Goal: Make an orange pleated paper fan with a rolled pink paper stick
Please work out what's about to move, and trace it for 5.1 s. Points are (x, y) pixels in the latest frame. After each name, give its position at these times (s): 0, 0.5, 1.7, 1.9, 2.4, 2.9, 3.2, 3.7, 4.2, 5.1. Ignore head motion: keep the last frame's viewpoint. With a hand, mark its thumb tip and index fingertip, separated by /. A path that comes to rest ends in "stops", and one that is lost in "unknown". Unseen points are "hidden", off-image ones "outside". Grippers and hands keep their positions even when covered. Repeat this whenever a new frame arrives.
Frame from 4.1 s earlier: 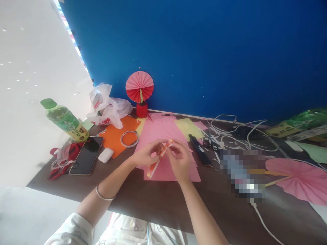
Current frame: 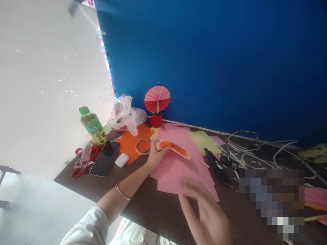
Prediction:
orange pleated paper fan: (174, 148) (171, 147) (178, 150) (179, 149) (179, 150) (180, 150) (181, 149) stops
left hand: (167, 147)/(159, 142) (171, 149)/(163, 143) (172, 151)/(167, 150) (172, 151)/(168, 150) (173, 152)/(168, 151) (173, 152)/(170, 150) (174, 153)/(175, 150) (178, 158)/(179, 153) stops
right hand: (182, 186)/(181, 179) (181, 159)/(177, 154) (184, 158)/(183, 157) (184, 158)/(183, 157) (184, 157)/(183, 159) (184, 158)/(182, 159) (185, 159)/(181, 156) (181, 160)/(177, 156) (180, 161)/(175, 157) (180, 158)/(177, 157)

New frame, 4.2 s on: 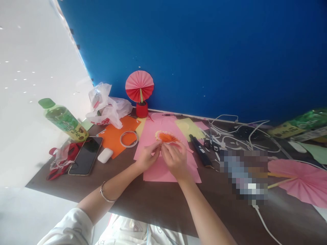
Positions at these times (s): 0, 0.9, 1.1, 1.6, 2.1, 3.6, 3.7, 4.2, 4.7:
orange pleated paper fan: (168, 137) (167, 137) (167, 137) (168, 137) (168, 137) (166, 137) (165, 135) (161, 132) (165, 135)
left hand: (159, 149)/(163, 141) (160, 147)/(162, 142) (160, 147)/(162, 142) (160, 147)/(162, 142) (160, 148)/(162, 142) (158, 144)/(159, 139) (156, 142)/(158, 138) (152, 139)/(153, 135) (154, 140)/(156, 136)
right hand: (164, 150)/(160, 146) (164, 146)/(162, 146) (164, 146)/(162, 145) (163, 148)/(160, 146) (164, 148)/(161, 147) (174, 143)/(172, 143) (179, 142)/(177, 142) (175, 143)/(174, 143) (173, 143)/(171, 146)

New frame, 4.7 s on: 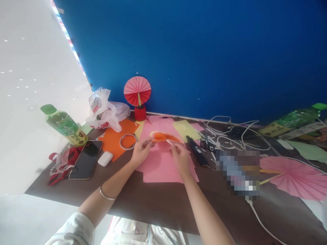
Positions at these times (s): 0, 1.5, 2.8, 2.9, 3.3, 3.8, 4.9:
orange pleated paper fan: (163, 137) (154, 131) (161, 134) (163, 133) (169, 134) (176, 137) (153, 135)
rolled pink paper stick: hidden (169, 143) (167, 148) (171, 150) (173, 151) (182, 148) (172, 148)
left hand: (153, 142)/(154, 139) (148, 138)/(148, 135) (153, 141)/(152, 138) (154, 142)/(153, 139) (163, 151)/(164, 147) (155, 145)/(152, 140) (154, 142)/(152, 137)
right hand: (171, 144)/(169, 147) (169, 149)/(166, 142) (168, 145)/(166, 148) (171, 143)/(169, 148) (170, 144)/(169, 144) (170, 146)/(177, 137) (171, 151)/(169, 137)

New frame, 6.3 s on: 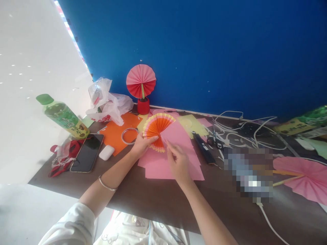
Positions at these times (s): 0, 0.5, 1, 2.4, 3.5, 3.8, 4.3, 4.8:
orange pleated paper fan: (156, 129) (157, 129) (157, 129) (157, 130) (161, 130) stops
left hand: (158, 137)/(156, 131) (158, 137)/(156, 131) (159, 139)/(156, 132) (160, 139)/(157, 134) (163, 140)/(158, 135) stops

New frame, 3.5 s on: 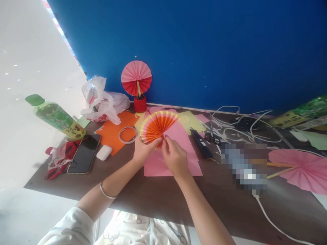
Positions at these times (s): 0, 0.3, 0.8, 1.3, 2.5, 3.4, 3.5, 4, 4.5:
orange pleated paper fan: (158, 127) (159, 128) (160, 128) (159, 128) (158, 126) (164, 139) (164, 139) (162, 142) (160, 145)
rolled pink paper stick: (166, 143) (166, 143) (166, 144) (164, 142) (154, 155) (143, 157) (143, 158) (141, 156) (140, 156)
left hand: (160, 138)/(155, 133) (162, 139)/(157, 134) (161, 139)/(155, 133) (160, 138)/(153, 132) (159, 139)/(158, 135) (163, 146)/(163, 136) (163, 147)/(163, 137) (160, 149)/(160, 137) (159, 151)/(161, 142)
right hand: (165, 143)/(163, 136) (166, 143)/(163, 138) (165, 144)/(162, 137) (164, 143)/(161, 138) (157, 144)/(156, 149) (174, 145)/(168, 144) (174, 145)/(167, 144) (173, 147)/(166, 147) (170, 150)/(165, 150)

